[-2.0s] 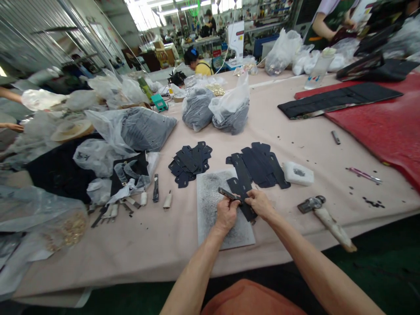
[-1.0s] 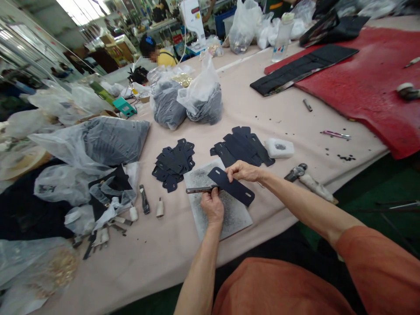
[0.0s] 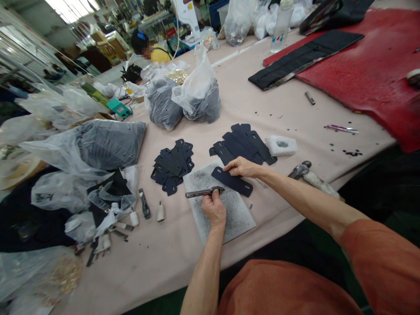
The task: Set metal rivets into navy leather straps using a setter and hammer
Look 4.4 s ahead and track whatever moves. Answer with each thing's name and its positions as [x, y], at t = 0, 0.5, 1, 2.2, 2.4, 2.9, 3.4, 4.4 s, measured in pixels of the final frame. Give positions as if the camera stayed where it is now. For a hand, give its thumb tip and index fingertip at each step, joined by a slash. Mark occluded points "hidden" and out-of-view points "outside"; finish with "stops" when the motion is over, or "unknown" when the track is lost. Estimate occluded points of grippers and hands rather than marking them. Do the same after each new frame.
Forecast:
navy leather strap: [232, 182] [231, 182] [235, 183] [182, 160] stops
navy leather strap: hidden hidden hidden hidden hidden [232, 161] [231, 165] [243, 206]
right hand: [232, 175]/[222, 172] [231, 175]/[221, 171] [230, 178]/[221, 171] [177, 154]/[175, 151] [212, 154]/[211, 152] [229, 169]/[235, 162] [234, 168]/[234, 166] [236, 191]/[229, 178]

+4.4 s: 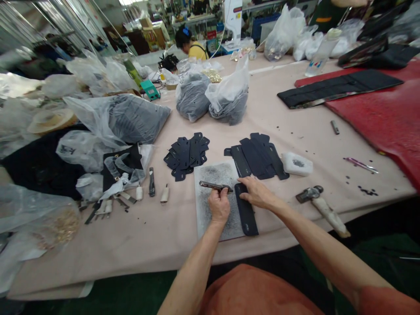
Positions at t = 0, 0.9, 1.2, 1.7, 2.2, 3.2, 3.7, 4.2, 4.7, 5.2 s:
steel punch setter: [216, 186] [220, 182] [221, 181] [221, 182] [224, 182] [228, 184] [229, 183] [233, 182] [235, 180] [238, 178]
left hand: [224, 188]/[225, 190] [229, 186]/[230, 187] [229, 185]/[230, 186] [231, 184]/[233, 183] [233, 185]/[235, 184] [235, 186]/[238, 184] stops
right hand: [243, 194]/[238, 180] [255, 220]/[257, 210] [251, 205]/[249, 196] [243, 196]/[242, 186] [241, 196]/[240, 190] [242, 195]/[240, 190] [242, 196]/[241, 190] [242, 198]/[241, 189] [306, 203]/[315, 193] [311, 211]/[316, 210]

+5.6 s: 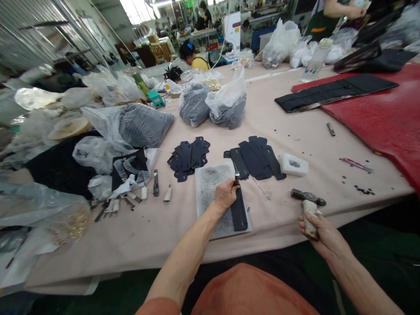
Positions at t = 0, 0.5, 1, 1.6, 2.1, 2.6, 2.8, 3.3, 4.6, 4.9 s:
steel punch setter: [237, 179] [237, 179] [236, 179] [236, 179] [237, 179] [238, 181] [236, 180] [231, 179] [217, 179] [216, 179]
hammer with wrapped handle: [310, 212] [282, 157] [275, 141] [274, 149] [287, 132] [266, 155] [262, 187] [288, 190] [290, 195] [290, 195]
left hand: [235, 186]/[237, 186] [236, 186]/[237, 186] [235, 186]/[236, 187] [235, 186]/[237, 186] [235, 186]/[237, 185] [236, 187]/[239, 185] [235, 186]/[238, 186] [232, 186]/[237, 184] [228, 181]/[230, 181] [228, 181]/[228, 181]
right hand: [302, 214]/[306, 211] [283, 174]/[281, 149] [280, 159]/[274, 129] [279, 166]/[273, 138] [281, 160]/[282, 125] [280, 171]/[281, 129] [276, 195]/[258, 178] [291, 194]/[289, 185] [243, 199]/[242, 192] [240, 199]/[242, 193]

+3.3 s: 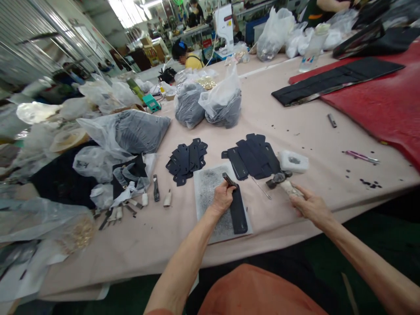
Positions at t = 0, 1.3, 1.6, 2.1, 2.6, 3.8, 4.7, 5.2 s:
steel punch setter: [229, 180] [214, 182] [214, 182] [215, 183] [213, 185] [209, 191] [223, 190] [223, 190]
navy leather strap: [238, 210] [241, 213] [238, 216] [242, 215] [258, 228] [255, 209] [232, 183] [232, 182]
left hand: [231, 188]/[236, 185] [225, 184]/[228, 183] [226, 184]/[226, 184] [227, 183]/[227, 184] [225, 184]/[224, 186] [221, 193]/[223, 193] [230, 194]/[234, 190] [230, 193]/[233, 190]
right hand: [291, 193]/[289, 183] [242, 201]/[241, 194] [239, 202]/[241, 195] [242, 195]/[241, 197] [246, 188]/[246, 191] [251, 199]/[252, 203] [241, 199]/[238, 193] [241, 199]/[239, 193]

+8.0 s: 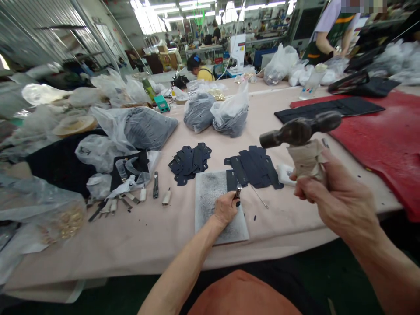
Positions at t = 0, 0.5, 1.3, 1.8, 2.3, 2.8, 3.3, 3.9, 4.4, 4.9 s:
steel punch setter: [238, 192] [238, 191] [237, 194] [233, 194] [214, 187] [218, 189] [218, 191] [217, 193] [213, 190] [217, 190]
hammer with wrapped handle: [307, 162] [303, 161] [284, 196] [296, 214] stops
left hand: [235, 200]/[238, 198] [235, 200]/[238, 199] [235, 200]/[238, 200] [234, 200]/[237, 198] [222, 190]/[224, 191] [231, 192]/[229, 192] [230, 193]/[227, 196] [228, 195]/[226, 197] [224, 192]/[222, 194] [228, 195]/[228, 195]
right hand: [296, 182]/[303, 152] [285, 186]/[300, 151] [290, 206]/[287, 190] [246, 195]/[243, 195] [240, 195]/[242, 196] [239, 194]/[243, 194] [243, 201]/[238, 197] [238, 204]/[240, 205] [279, 235]/[282, 243] [255, 203]/[253, 197]

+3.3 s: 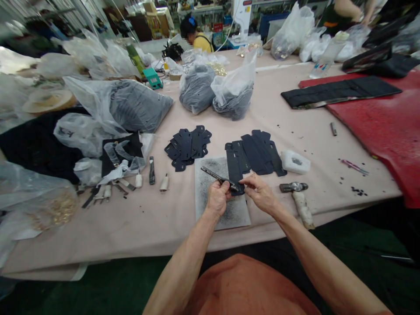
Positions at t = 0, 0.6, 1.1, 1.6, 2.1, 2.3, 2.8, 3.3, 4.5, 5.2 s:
steel punch setter: [220, 178] [219, 181] [214, 177] [219, 177] [215, 193] [205, 183] [208, 187] [212, 190] [214, 190] [215, 193]
navy leather strap: [234, 174] [232, 174] [230, 168] [238, 169] [264, 175] [263, 175] [252, 171] [237, 164] [187, 152] [188, 147]
left hand: [232, 181]/[229, 183] [230, 182]/[227, 184] [226, 179]/[224, 181] [230, 182]/[230, 182] [226, 189]/[229, 185] [216, 184]/[219, 182] [218, 189]/[221, 186] [220, 192]/[223, 189] stops
right hand: [246, 189]/[241, 185] [241, 191]/[243, 193] [280, 221]/[282, 228] [258, 191]/[256, 184] [262, 180]/[264, 164] [266, 180]/[266, 165] [257, 176]/[259, 167] [239, 168]/[239, 170] [200, 150]/[203, 153] [189, 146]/[193, 136]

